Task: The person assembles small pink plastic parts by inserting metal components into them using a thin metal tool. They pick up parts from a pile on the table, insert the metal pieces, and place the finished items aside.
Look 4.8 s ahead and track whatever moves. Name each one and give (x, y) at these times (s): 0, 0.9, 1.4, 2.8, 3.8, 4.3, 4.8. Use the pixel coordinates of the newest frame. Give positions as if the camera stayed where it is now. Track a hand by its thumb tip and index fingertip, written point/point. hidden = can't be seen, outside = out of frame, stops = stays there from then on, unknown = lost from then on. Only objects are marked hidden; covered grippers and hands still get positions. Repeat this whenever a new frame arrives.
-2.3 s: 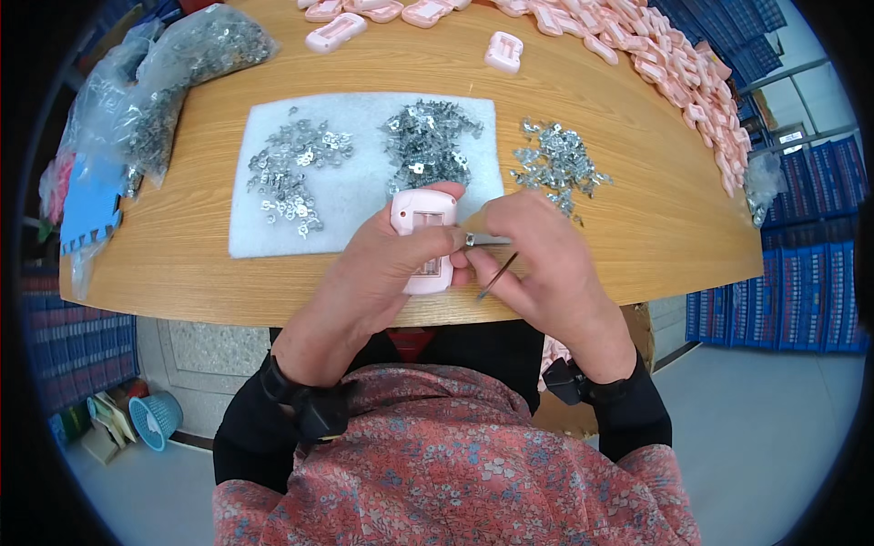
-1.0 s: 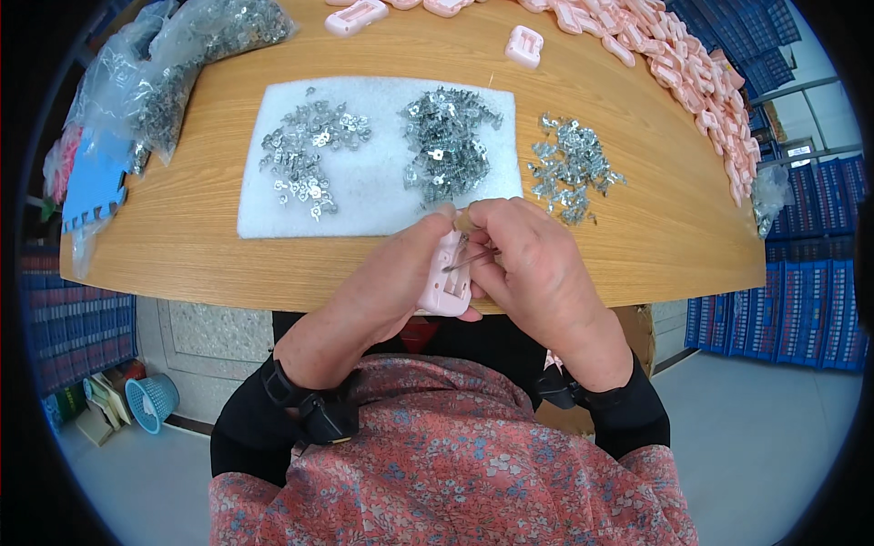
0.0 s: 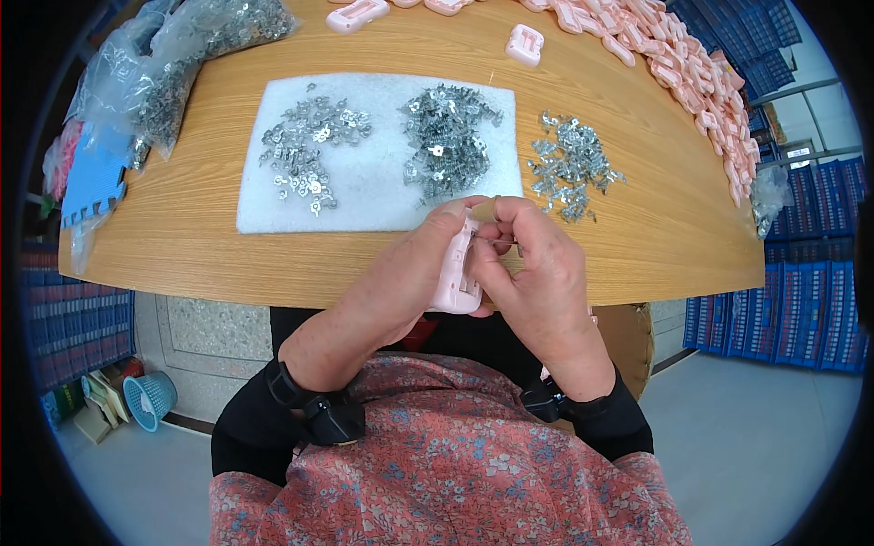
thin metal tool: (492, 242) (503, 242) (511, 235) (502, 243) (525, 237) (532, 222) (535, 220)
left hand: (457, 203)/(493, 209) (455, 205)/(485, 202) (463, 207)/(488, 200) (457, 214)/(494, 255) (461, 214)/(499, 254) (459, 214)/(500, 256) (455, 208)/(499, 248)
right hand: (483, 244)/(484, 214) (485, 239)/(495, 219) (485, 240)/(501, 218) (492, 247)/(500, 223) (483, 240)/(499, 220) (481, 236)/(496, 229) (489, 235)/(498, 229)

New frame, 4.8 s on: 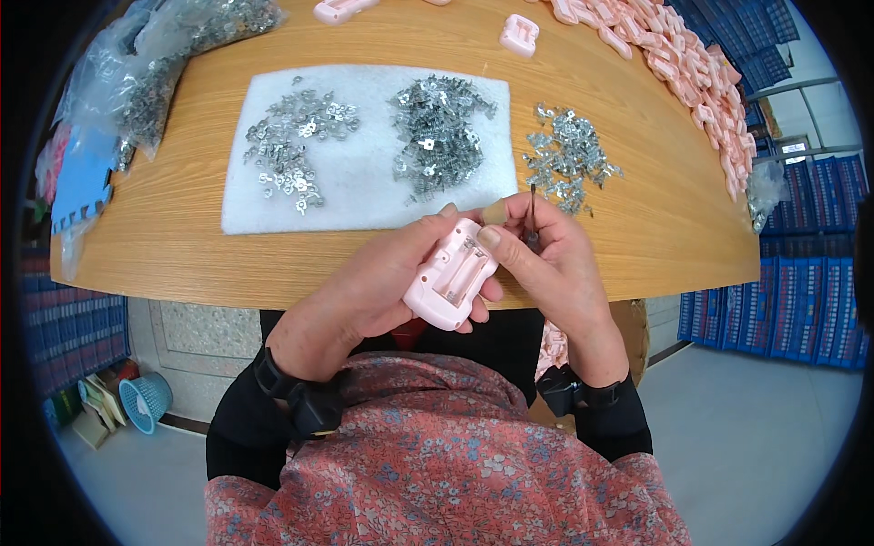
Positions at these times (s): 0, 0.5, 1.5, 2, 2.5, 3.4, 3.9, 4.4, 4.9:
pink plastic battery housing: (452, 276) (453, 277) (458, 282) (461, 281) (454, 278) (465, 277) (468, 275) (469, 279) (468, 267)
thin metal tool: (531, 217) (527, 222) (511, 251) (512, 227) (529, 225) (540, 226) (548, 231) stops
left hand: (447, 205)/(493, 245) (450, 208)/(493, 241) (456, 213)/(489, 211) (463, 219)/(494, 234) (452, 211)/(493, 219) (460, 226)/(488, 218) (464, 239)/(478, 216) (467, 238)/(481, 217) (469, 217)/(493, 214)
right hand: (483, 233)/(492, 226) (484, 232)/(488, 231) (487, 252)/(491, 228) (488, 240)/(493, 219) (479, 240)/(483, 225) (490, 236)/(485, 220) (497, 235)/(498, 215) (499, 238)/(495, 220) (506, 233)/(501, 229)

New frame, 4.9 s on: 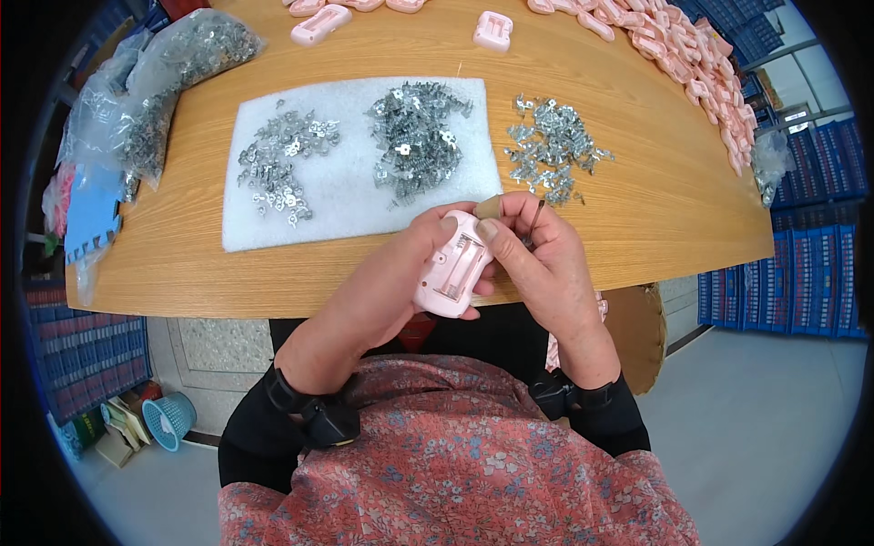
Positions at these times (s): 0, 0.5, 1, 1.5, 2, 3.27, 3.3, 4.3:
pink plastic battery housing: (455, 265) (461, 268) (416, 266) (416, 264) (456, 289) hidden hidden hidden
pink plastic battery housing: (320, 25) (320, 25) (320, 25) (320, 25) (320, 25) (326, 20) (328, 21) (398, 176)
thin metal tool: (533, 224) (549, 226) (521, 222) (534, 230) (557, 247) hidden hidden (608, 146)
left hand: (449, 215)/(478, 210) (451, 232)/(463, 217) (431, 225)/(471, 237) (412, 223)/(466, 234) (458, 250)/(500, 286) (339, 30)/(322, 8) (336, 31)/(320, 8) (452, 152)/(456, 130)
right hand: (488, 227)/(483, 224) (492, 224)/(486, 216) (455, 246)/(464, 229) (483, 240)/(474, 210) (517, 251)/(493, 251) (644, 283)/(640, 283) (642, 282)/(639, 282) (605, 158)/(611, 153)

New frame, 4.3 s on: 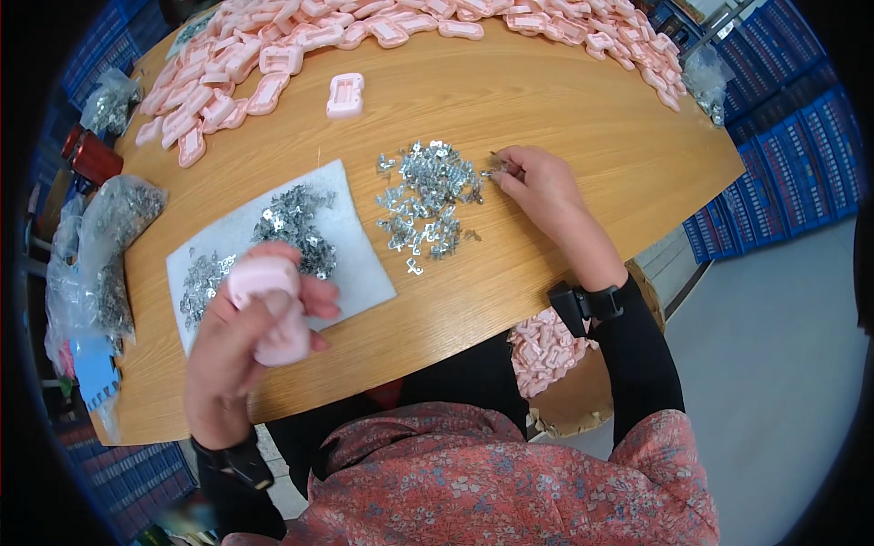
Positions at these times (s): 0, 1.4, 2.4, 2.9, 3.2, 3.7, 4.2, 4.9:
pink plastic battery housing: (270, 308) (368, 310) (329, 314) (368, 354) (359, 340) (371, 329) (375, 326) (378, 341)
thin metal tool: (500, 160) (470, 280) (435, 290) (448, 333) (469, 286) (415, 298) (416, 331) (446, 287)
small metal battery contact: (490, 173) (411, 284) (399, 313) (421, 355) (427, 298) (388, 297) (387, 298) (393, 313)
left hand: (282, 291)/(300, 249) (401, 291)/(402, 258) (279, 269)/(331, 236) (359, 304)/(402, 294) (350, 305)/(390, 280) (350, 292)/(391, 275) (352, 291)/(391, 276) (375, 322)/(385, 285)
right hand: (500, 174)/(506, 165) (421, 291)/(419, 285) (395, 313)/(383, 311) (429, 355)/(420, 345) (433, 301)/(433, 291) (401, 310)/(406, 297) (411, 318)/(394, 290) (398, 313)/(403, 287)

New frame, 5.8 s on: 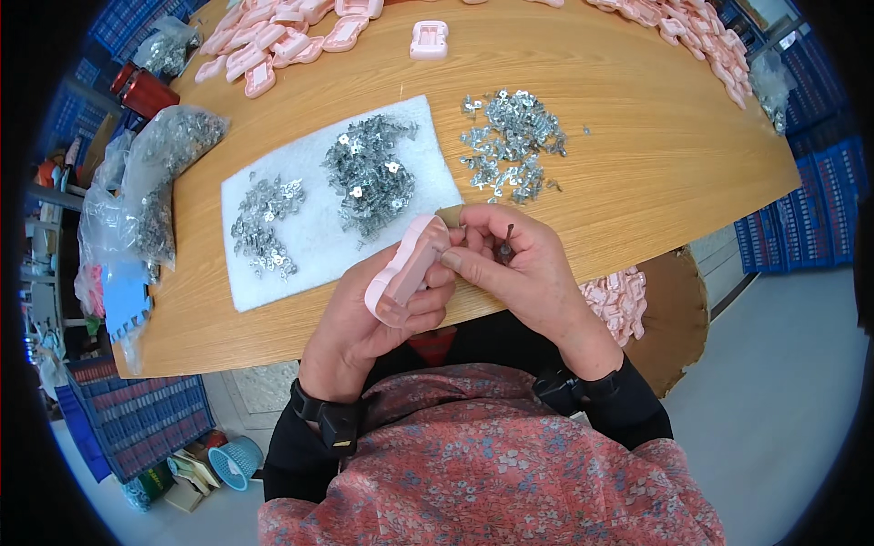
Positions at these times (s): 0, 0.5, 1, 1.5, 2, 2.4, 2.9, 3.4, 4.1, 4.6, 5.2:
pink plastic battery housing: (407, 270) (403, 271) (422, 243) (455, 322) (338, 338) (283, 317) (280, 306) (279, 305) (283, 303) (278, 310) (355, 301)
thin metal tool: (507, 243) (508, 246) (477, 293) (508, 315) (377, 250) (408, 239) (456, 223) (486, 228) (495, 218) (493, 239) (482, 251)
small metal battery contact: hidden hidden hidden hidden hidden (362, 226) (407, 242) (436, 264) (442, 256) (443, 256) (430, 286)
left hand: (410, 240)/(454, 239) (405, 238)/(450, 238) (417, 217)/(435, 200) (470, 295)/(493, 274) (323, 343)/(365, 274) (273, 296)/(289, 254) (256, 281)/(287, 236) (259, 282)/(287, 242) (260, 278)/(293, 240) (232, 273)/(285, 242) (385, 282)/(385, 251)
right hand: (449, 254)/(450, 230) (453, 249)/(457, 232) (429, 312)/(444, 239) (464, 333)/(456, 299) (377, 241)/(369, 232) (372, 227)/(374, 211) (415, 241)/(413, 231) (441, 257)/(437, 253) (449, 248)/(446, 245) (447, 253)/(446, 248) (436, 282)/(439, 278)

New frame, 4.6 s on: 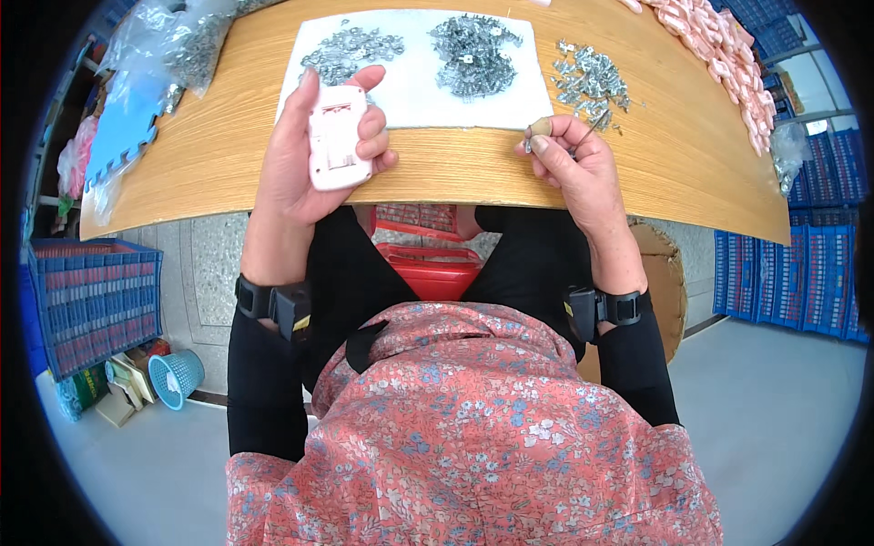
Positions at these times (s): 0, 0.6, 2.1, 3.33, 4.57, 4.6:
pink plastic battery housing: (339, 136) (456, 135) (456, 163) (469, 192) (480, 205) (480, 207)
thin metal tool: (582, 139) (572, 145) (557, 154) (526, 166) (546, 141) (547, 141)
small metal battery contact: (529, 142) (518, 159) (506, 153) (496, 167) (480, 186) (480, 187)
left hand: (310, 75)/(383, 69) (496, 126)/(491, 109) (486, 149)/(508, 123) (447, 108)/(514, 143) (447, 129)/(492, 160) (443, 131)/(479, 154)
right hand: (536, 139)/(532, 137) (525, 156)/(526, 156) (518, 156)/(525, 136) (513, 178)/(528, 164) (500, 156)/(496, 158) (501, 157)/(497, 159)

